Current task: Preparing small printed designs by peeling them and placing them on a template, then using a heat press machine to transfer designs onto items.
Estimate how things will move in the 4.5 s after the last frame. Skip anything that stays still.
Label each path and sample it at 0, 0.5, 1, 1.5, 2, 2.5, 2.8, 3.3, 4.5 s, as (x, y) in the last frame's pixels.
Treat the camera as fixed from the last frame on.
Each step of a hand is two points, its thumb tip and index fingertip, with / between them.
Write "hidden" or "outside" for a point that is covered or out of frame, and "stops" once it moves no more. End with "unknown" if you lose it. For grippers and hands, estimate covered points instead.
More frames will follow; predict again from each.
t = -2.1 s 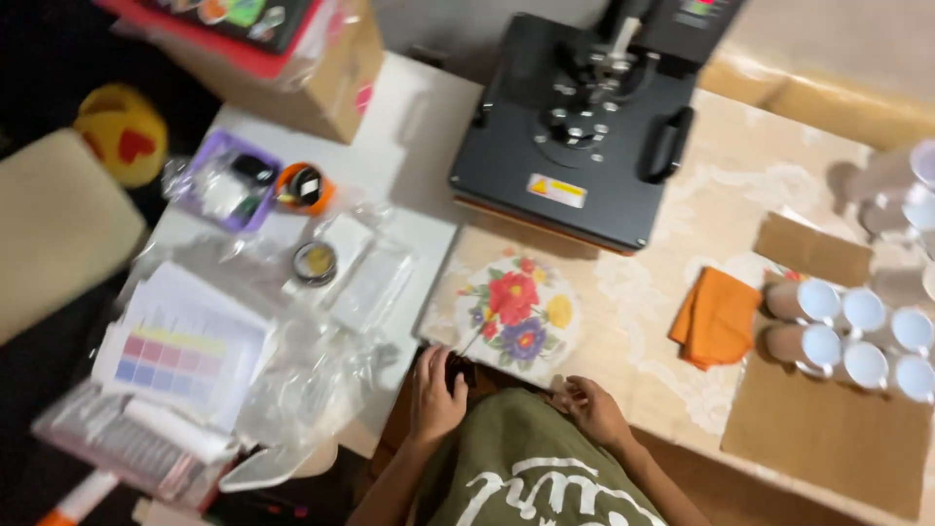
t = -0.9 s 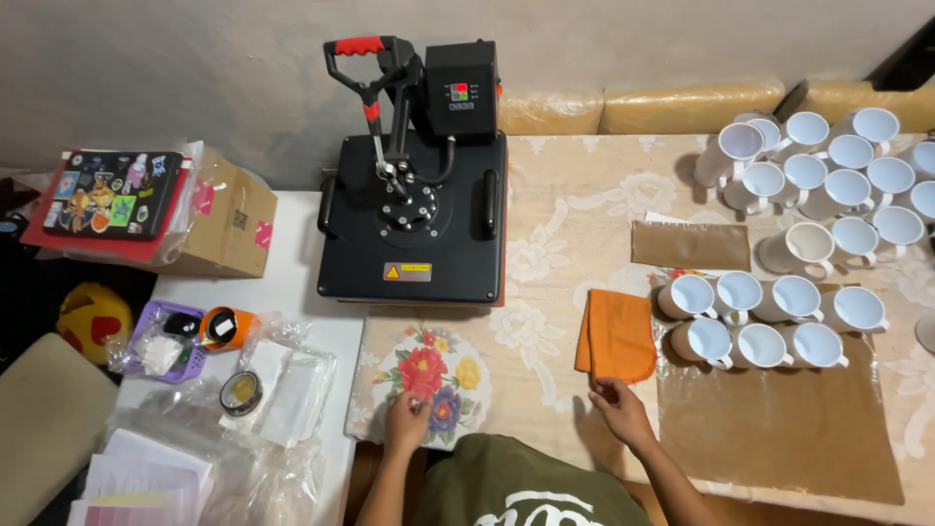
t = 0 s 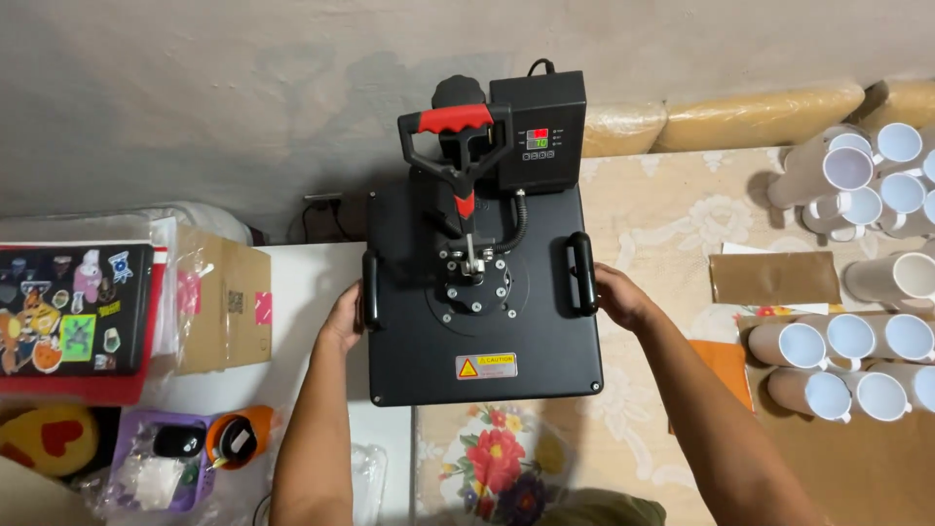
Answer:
black heat press: (481, 281) (476, 284) (507, 311) (528, 325) (529, 321) stops
left hand: (368, 277)/(383, 283) (377, 264)/(380, 278) (405, 292)/(407, 303) (429, 307)/(428, 322) (434, 298)/(424, 307) (432, 299)/(427, 302) (398, 282)/(404, 272) (430, 206)/(421, 190) (417, 186)/(414, 190)
right hand: (580, 270)/(574, 269) (564, 255)/(559, 262) (577, 283)/(587, 288) (595, 291)/(609, 296) (599, 286)/(608, 298) (597, 281)/(607, 294) (640, 292)/(639, 281) (674, 345)/(671, 339) (625, 322)/(630, 295)

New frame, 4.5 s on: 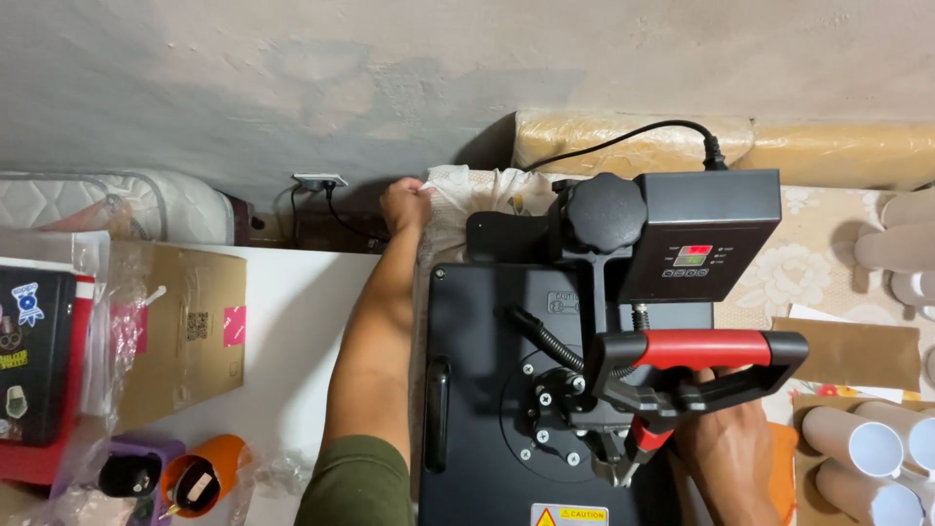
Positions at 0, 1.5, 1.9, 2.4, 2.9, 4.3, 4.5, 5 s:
black heat press: (570, 387) (570, 387) (555, 388) (530, 381) (504, 375) (437, 303) (431, 287) (438, 304)
left hand: (430, 187)/(426, 191) outside/(524, 521) (727, 458)/(721, 411) (679, 469)/(695, 433) (619, 505)/(637, 473) (411, 447)/(413, 429) (393, 433)/(392, 415) (426, 464)/(403, 438)
right hand: (679, 412)/(688, 379) outside/(722, 520) outside outside outside/(654, 524) outside outside outside

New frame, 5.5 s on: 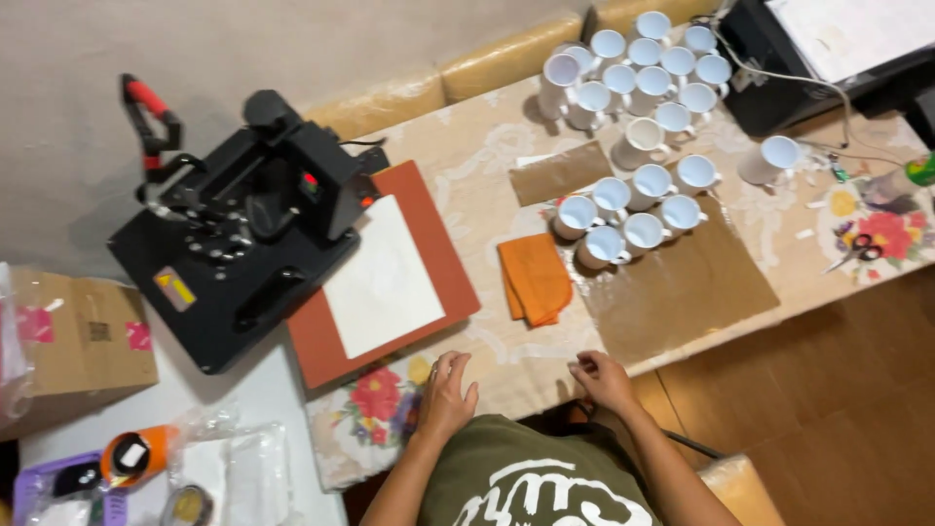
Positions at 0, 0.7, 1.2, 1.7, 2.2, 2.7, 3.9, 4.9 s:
white mug: (694, 174) (694, 174) (694, 174) (695, 175) (710, 162) (720, 137) (720, 152) (715, 214)
white mug: (679, 215) (679, 215) (679, 215) (679, 215) (679, 215) (679, 215) (680, 221) (690, 242)
left hand: (475, 383)/(469, 355) (639, 348)/(631, 333) (684, 305)/(675, 299) (698, 293)/(688, 291) (719, 314)/(705, 316) (721, 300)/(708, 302) (684, 246)/(678, 251) (695, 279)/(682, 278)
right hand: (571, 367)/(575, 358) (726, 347)/(730, 336) (747, 272)/(744, 262) (718, 201)/(712, 181) (723, 184)/(722, 188) (717, 164)/(717, 165) (725, 177)/(721, 181) (763, 218)/(766, 212)

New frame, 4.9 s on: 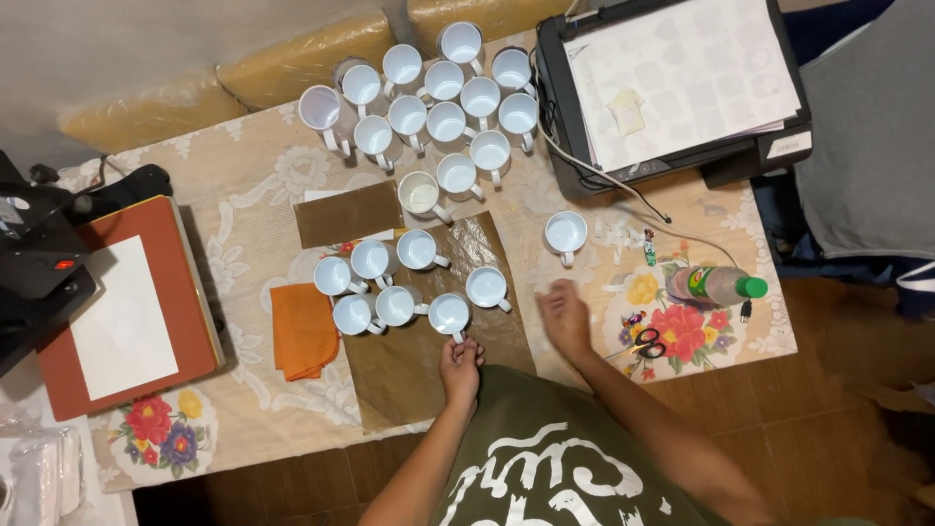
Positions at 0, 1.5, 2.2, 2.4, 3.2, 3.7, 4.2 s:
white mug: (485, 286) (485, 286) (485, 286) (485, 286) (505, 275) (546, 245) (562, 235)
white mug: (449, 314) (448, 304) (442, 299) (444, 300) (462, 289) (506, 254) (522, 241)
white mug: (565, 232) (473, 65) (475, 75) stops
left hand: (474, 341)/(467, 335) (468, 335)/(468, 331) (463, 324)/(470, 330) (461, 325)/(468, 332) (483, 318)/(482, 315) (517, 284)/(520, 290) (532, 276)/(529, 272)
right hand: (536, 297)/(549, 287) (486, 102)/(486, 109) (492, 145)/(495, 145) (513, 276)/(508, 271) (511, 307)/(513, 303) (553, 279)/(553, 274) (562, 269)/(561, 264)

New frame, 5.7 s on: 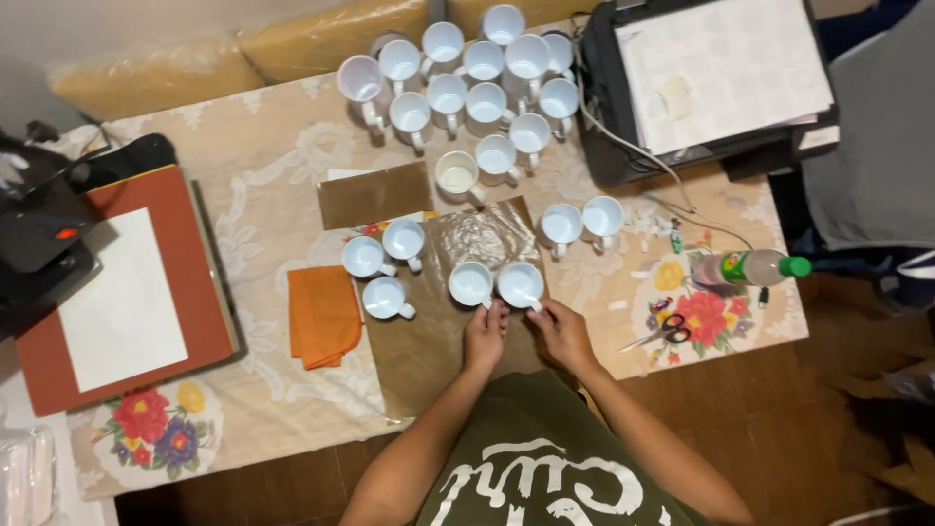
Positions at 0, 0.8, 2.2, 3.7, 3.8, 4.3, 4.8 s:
white mug: (403, 240) (403, 240) (420, 242) (607, 205) stops
white mug: (519, 285) (604, 272) stops
white mug: (384, 298) (384, 298) (383, 295) (569, 212) stops
white mug: (470, 285) (563, 280) stops
left hand: (495, 302)/(504, 302) (569, 306)/(575, 309) (424, 298)/(425, 297) (570, 253)/(561, 248) (570, 254)/(554, 245) (436, 274)/(420, 278) (404, 262)/(404, 263)
right hand: (527, 313)/(529, 309) (600, 300)/(598, 299) (437, 268)/(435, 265) (605, 241)/(609, 236) (610, 242)/(616, 234) (562, 298)/(565, 297) (492, 324)/(496, 322)

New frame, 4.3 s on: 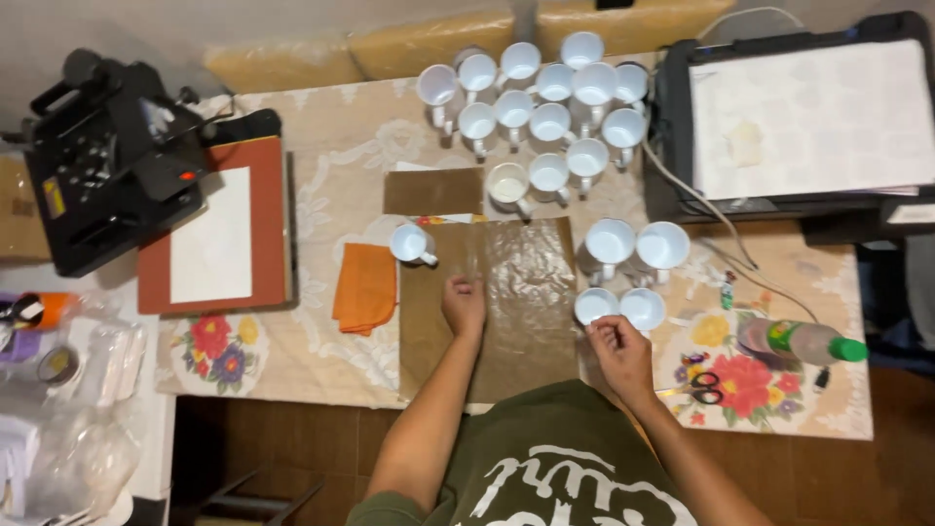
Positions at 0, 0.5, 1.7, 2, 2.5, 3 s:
white mug: (409, 243) (421, 246) (654, 310) (649, 309) stops
left hand: (479, 277)/(464, 278) (452, 259)/(451, 261) (646, 344)/(642, 339) stops
right hand: (590, 327)/(593, 326) (516, 335)/(522, 335) (638, 349)/(646, 335) stops

